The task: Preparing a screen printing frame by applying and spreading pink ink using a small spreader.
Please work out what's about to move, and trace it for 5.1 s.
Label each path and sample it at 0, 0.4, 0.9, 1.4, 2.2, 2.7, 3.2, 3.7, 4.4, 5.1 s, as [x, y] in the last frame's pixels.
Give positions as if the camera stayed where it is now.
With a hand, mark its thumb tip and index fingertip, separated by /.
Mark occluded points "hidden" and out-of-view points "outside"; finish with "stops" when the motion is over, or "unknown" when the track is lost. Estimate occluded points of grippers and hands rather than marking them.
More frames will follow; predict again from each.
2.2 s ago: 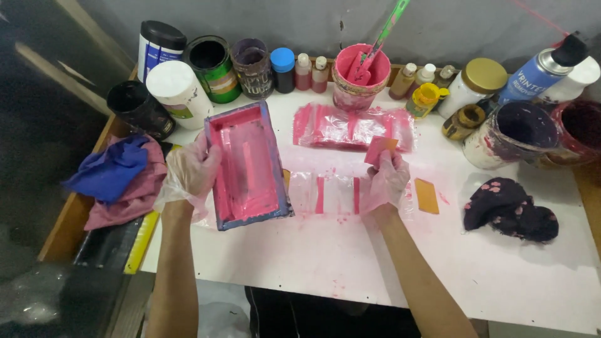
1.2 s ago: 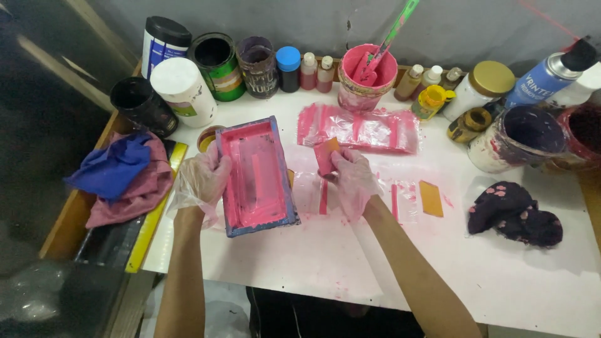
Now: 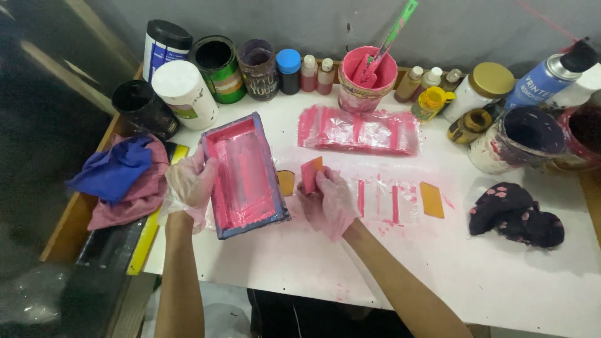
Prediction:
blue screen printing frame with pink ink: [245, 176] [245, 171] [305, 173] [369, 150] [351, 160] [338, 171] [345, 165] [355, 153] [330, 165] [328, 163]
ink-covered orange spreader: [312, 174] [314, 186] [327, 163] [384, 141] [375, 153] [355, 163] [367, 156] [379, 145] [354, 154] [331, 141]
left hand: [217, 161]/[216, 147] [218, 156]/[215, 142] [279, 153]/[264, 131] [297, 152]/[299, 133] [305, 181]/[301, 179] [302, 174]/[300, 178] [292, 171]/[291, 158] [292, 162]/[299, 151] [305, 154]/[297, 135] [304, 153]/[293, 132]
right hand: [313, 174]/[311, 167] [319, 190]/[315, 185] [321, 159]/[325, 148] [367, 138]/[377, 133] [375, 151]/[361, 147] [363, 162]/[349, 169] [368, 157]/[354, 154] [387, 139]/[372, 137] [353, 151]/[356, 142] [333, 141]/[343, 135]

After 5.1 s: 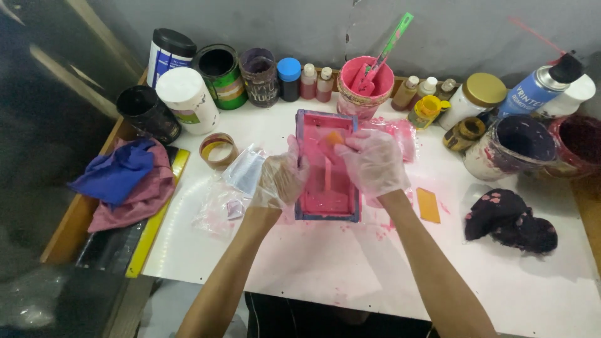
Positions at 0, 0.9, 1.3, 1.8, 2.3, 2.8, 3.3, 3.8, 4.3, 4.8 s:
blue screen printing frame with pink ink: [327, 166] [298, 195] stops
ink-covered orange spreader: [330, 146] [309, 170] [306, 170] [302, 172] [305, 171] [311, 163] [300, 166] [295, 202] [297, 164] [292, 220]
left hand: [303, 157]/[293, 136] [281, 193]/[272, 183] [276, 188]/[267, 179] [275, 190]/[266, 177] [277, 191]/[267, 179] [275, 185]/[265, 191] [275, 185]/[266, 185] [276, 188]/[268, 177] [274, 187]/[269, 179] [279, 190]/[271, 187]
right hand: [332, 146]/[342, 139] [301, 169]/[311, 166] [299, 172]/[311, 167] [300, 171]/[309, 167] [302, 169]/[311, 164] [308, 162]/[317, 157] [302, 172]/[306, 167] [304, 207]/[310, 204] [291, 174]/[299, 175] [295, 216]/[302, 219]

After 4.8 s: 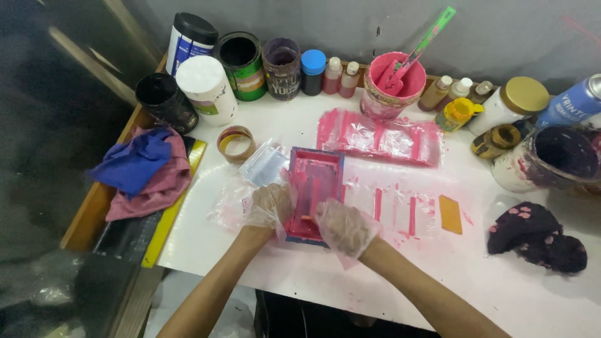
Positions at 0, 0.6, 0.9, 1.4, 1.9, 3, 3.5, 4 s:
ink-covered orange spreader: [308, 219] [309, 213] [311, 197] [311, 197] [316, 172] [310, 163] [305, 208] [310, 165]
left hand: [297, 188]/[289, 185] [291, 197]/[287, 195] [293, 196]/[287, 197] [288, 193]/[285, 196] [292, 178]/[285, 190] [291, 194]/[285, 200] [282, 193]/[287, 171] [283, 187]/[284, 185]
right hand: [312, 216]/[317, 219] [317, 232]/[320, 236] [311, 207]/[313, 207] [316, 205]/[323, 207] [319, 169]/[330, 175] [304, 173]/[313, 179] [316, 215]/[323, 216] [311, 177]/[316, 177]

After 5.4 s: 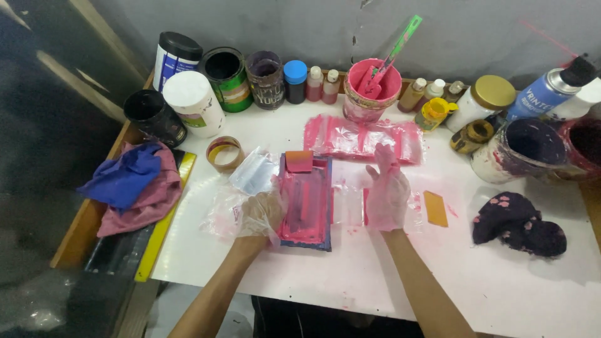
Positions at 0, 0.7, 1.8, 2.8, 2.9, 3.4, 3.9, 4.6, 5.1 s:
blue screen printing frame with pink ink: [305, 201] [282, 191] [376, 263] stops
clear plastic sheet with pink stripes: [360, 207] [360, 207] [360, 207] [364, 203] [364, 203] [364, 198] [363, 197] [372, 140] [370, 139]
left hand: [285, 194]/[276, 181] [264, 186]/[257, 177] [381, 243]/[377, 232] [326, 192]/[322, 179] [325, 193]/[320, 184] [324, 182]/[328, 174] [321, 189]/[329, 174] [333, 117]/[333, 103] [326, 114]/[328, 105]
right hand: [397, 163]/[386, 142] [405, 167]/[389, 143] [424, 126]/[410, 132] [394, 200]/[394, 193] [396, 199]/[395, 195] [396, 191]/[392, 188] [413, 189]/[400, 176] [417, 134]/[419, 125] [415, 132]/[420, 125]

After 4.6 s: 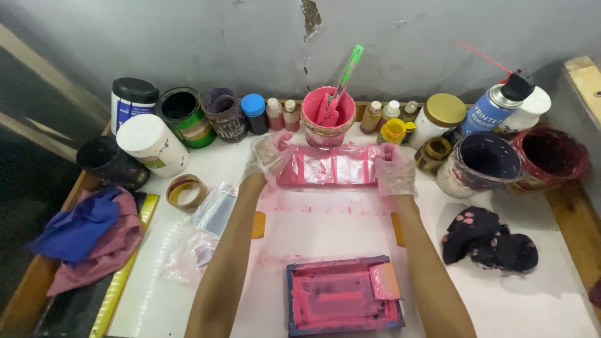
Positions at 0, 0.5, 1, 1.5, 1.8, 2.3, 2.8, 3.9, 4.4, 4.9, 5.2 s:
left hand: [291, 147]/[290, 133] [287, 143]/[289, 134] [305, 155]/[310, 145] [310, 149]/[308, 150] [351, 165]/[344, 167] [385, 197]/[388, 197] [383, 208]/[391, 201] [287, 138]/[305, 137] [234, 168]/[241, 174] [89, 242]/[106, 221] [110, 234]/[124, 222]
right hand: [377, 156]/[379, 147] [376, 154]/[381, 146] [352, 159]/[352, 148] [363, 150]/[363, 154] [393, 133]/[384, 142] [382, 143]/[436, 120] [408, 148]/[404, 124] [332, 207]/[335, 211] [290, 166]/[282, 180] [226, 214]/[222, 207] [221, 215]/[221, 211]

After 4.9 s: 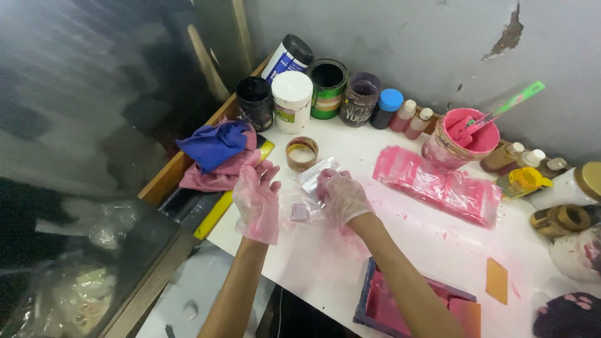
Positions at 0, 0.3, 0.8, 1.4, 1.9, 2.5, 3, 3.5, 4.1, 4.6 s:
blank clear plastic sheet: [319, 178] [323, 181] [316, 180] [316, 174] [319, 160] [372, 157] [404, 180] [436, 207] [422, 229] [412, 224]
left hand: [246, 166]/[257, 155] [256, 166]/[268, 161] [287, 169]/[292, 164] [312, 175]/[306, 165] [292, 161]/[296, 156] [350, 176]/[339, 157] [375, 184]/[372, 158] [442, 195]/[449, 171] [394, 185]/[398, 164] [411, 189]/[416, 168]
right hand: [327, 191]/[324, 183] [326, 190]/[324, 186] [326, 170]/[329, 171] [329, 162]/[329, 165] [337, 139]/[338, 145] [411, 135]/[409, 133] [446, 170]/[443, 172] [504, 244]/[459, 169] [467, 250]/[456, 220] [430, 247]/[421, 228]

